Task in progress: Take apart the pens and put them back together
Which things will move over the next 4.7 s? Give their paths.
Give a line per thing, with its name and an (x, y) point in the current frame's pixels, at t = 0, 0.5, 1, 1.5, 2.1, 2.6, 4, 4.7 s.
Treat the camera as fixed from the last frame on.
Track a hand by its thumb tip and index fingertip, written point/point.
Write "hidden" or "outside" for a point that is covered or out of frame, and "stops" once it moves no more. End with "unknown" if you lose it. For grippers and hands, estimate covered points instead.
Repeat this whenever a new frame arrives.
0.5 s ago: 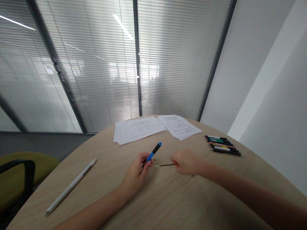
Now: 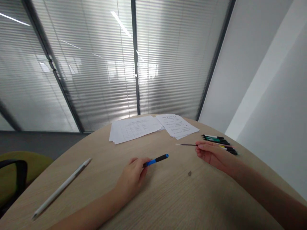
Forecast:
blue pen with black grip: (152, 162) (154, 163) (159, 168) (150, 160) (141, 152) (155, 164) (160, 172) (162, 175)
thin ink refill: (189, 145) (185, 151) (184, 162) hidden hidden hidden hidden hidden
small pen spring: (149, 160) (149, 160) (149, 160) hidden hidden (186, 158) (187, 170) (185, 172)
left hand: (146, 168)/(151, 164) (147, 170)/(153, 165) (148, 173)/(156, 168) (146, 167)/(150, 162) (142, 159)/(143, 156) (146, 169)/(152, 165) (149, 175)/(156, 171) (151, 179)/(159, 176)
right hand: (199, 147)/(197, 145) (195, 150)/(193, 150) (191, 162)/(187, 163) (185, 166)/(178, 164) (150, 158)/(149, 162) (190, 158)/(188, 161) (193, 171)/(190, 175) (189, 176)/(181, 169)

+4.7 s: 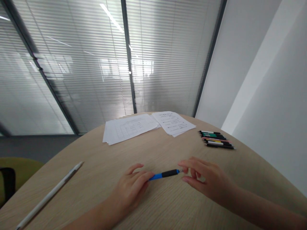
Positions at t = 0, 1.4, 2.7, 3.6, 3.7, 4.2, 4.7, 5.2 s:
blue pen with black grip: (158, 176) (158, 174) (159, 178) (159, 182) (160, 183) (160, 178) (159, 177) (161, 183)
metal pen tip cone: hidden (185, 166) (182, 173) (183, 180) (183, 180) (182, 177) (181, 174) (183, 181)
left hand: (146, 181)/(155, 177) (146, 179)/(154, 174) (147, 183)/(157, 180) (150, 183)/(157, 181) (150, 183)/(156, 181) (151, 183)/(158, 178) (150, 181)/(157, 177) (152, 189)/(158, 183)
right hand: (186, 175)/(177, 169) (184, 169)/(183, 167) (184, 176)/(180, 176) (178, 174)/(185, 190) (178, 175)/(185, 192) (179, 175)/(180, 181) (182, 176)/(177, 175) (181, 176)/(187, 193)

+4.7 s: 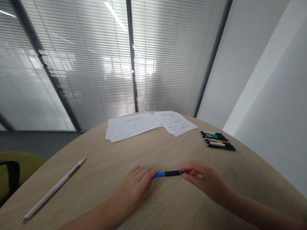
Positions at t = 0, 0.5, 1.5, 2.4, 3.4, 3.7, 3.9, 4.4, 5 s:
blue pen with black grip: (161, 174) (163, 181) (162, 180) (164, 182) (164, 183) (164, 184) (163, 183) (167, 163) (145, 184)
metal pen tip cone: (183, 172) (185, 179) (184, 177) (188, 179) (187, 182) (187, 182) (188, 178) (191, 167) (150, 216)
left hand: (152, 178)/(159, 174) (154, 187)/(160, 180) (155, 186)/(160, 179) (154, 189)/(161, 182) (153, 191)/(161, 182) (152, 190)/(162, 182) (150, 192)/(163, 183) (149, 164)/(153, 166) (144, 163)/(148, 166)
right hand: (183, 175)/(178, 174) (182, 174)/(188, 192) (185, 175)/(186, 182) (185, 185)/(181, 176) (182, 187)/(189, 185) (184, 184)/(189, 187) (183, 185)/(189, 191) (191, 168)/(190, 175) (176, 200)/(175, 195)

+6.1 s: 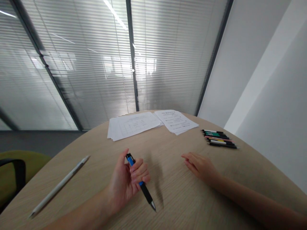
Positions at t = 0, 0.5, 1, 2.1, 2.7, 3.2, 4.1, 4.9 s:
blue pen with black grip: (141, 181) (142, 181) (143, 179) (194, 160) (223, 149) (223, 147) (220, 146) (219, 145)
left hand: (133, 150)/(128, 171) (131, 150)/(130, 172) (130, 150)/(131, 171) (155, 169)/(156, 161) (155, 169)/(158, 167) (157, 169)/(157, 167) (155, 168)/(156, 168) (156, 171)/(156, 171)
right hand: (187, 161)/(182, 159) (186, 161)/(181, 160) (186, 163)/(181, 162) (205, 164)/(200, 165) (232, 150)/(226, 149) (230, 148)/(227, 148) (230, 148)/(223, 147) (226, 146)/(223, 148)

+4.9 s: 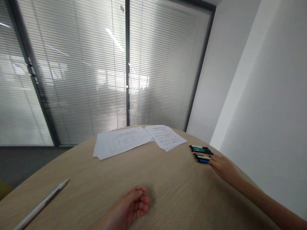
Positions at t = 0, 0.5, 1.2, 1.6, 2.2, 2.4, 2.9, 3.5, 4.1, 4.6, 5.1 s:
white retractable pen: (42, 205) (42, 205) (42, 216) (127, 182) (151, 191) (151, 193) (138, 198) (136, 203) stops
left hand: (146, 194)/(145, 193) (112, 181)/(109, 184) (69, 190)/(70, 191) (122, 173)/(122, 169) (142, 193)/(141, 186) (140, 183)/(145, 185) (126, 173)/(127, 184) (126, 175)/(122, 188) (125, 175)/(120, 189) (121, 169)/(122, 188) (120, 169)/(122, 189)
right hand: (212, 162)/(210, 165) (175, 180)/(172, 181) (173, 181)/(169, 182) (173, 181)/(170, 182) (169, 199)/(166, 201) (168, 205)/(168, 206) (171, 188)/(166, 188) (171, 189)/(166, 191) (170, 193)/(166, 194) (170, 195)/(166, 197) (170, 196)/(166, 198)

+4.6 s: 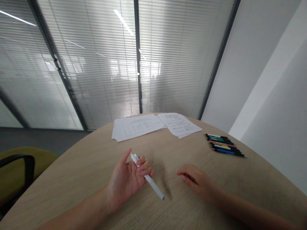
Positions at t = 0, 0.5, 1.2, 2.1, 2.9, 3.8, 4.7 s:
white retractable pen: (147, 177) (148, 179) (148, 179) (148, 180) (151, 184) (150, 184) (161, 181)
left hand: (135, 149)/(136, 165) (134, 149)/(136, 166) (136, 152)/(138, 167) (135, 150)/(139, 168) (133, 148)/(141, 169) (138, 152)/(141, 170) (160, 177)/(156, 173)
right hand: (182, 177)/(178, 178) (182, 177)/(178, 179) (183, 178)/(178, 180) (182, 179)/(178, 180) (182, 178)/(178, 181) (182, 179)/(178, 181) (180, 202)/(176, 197)

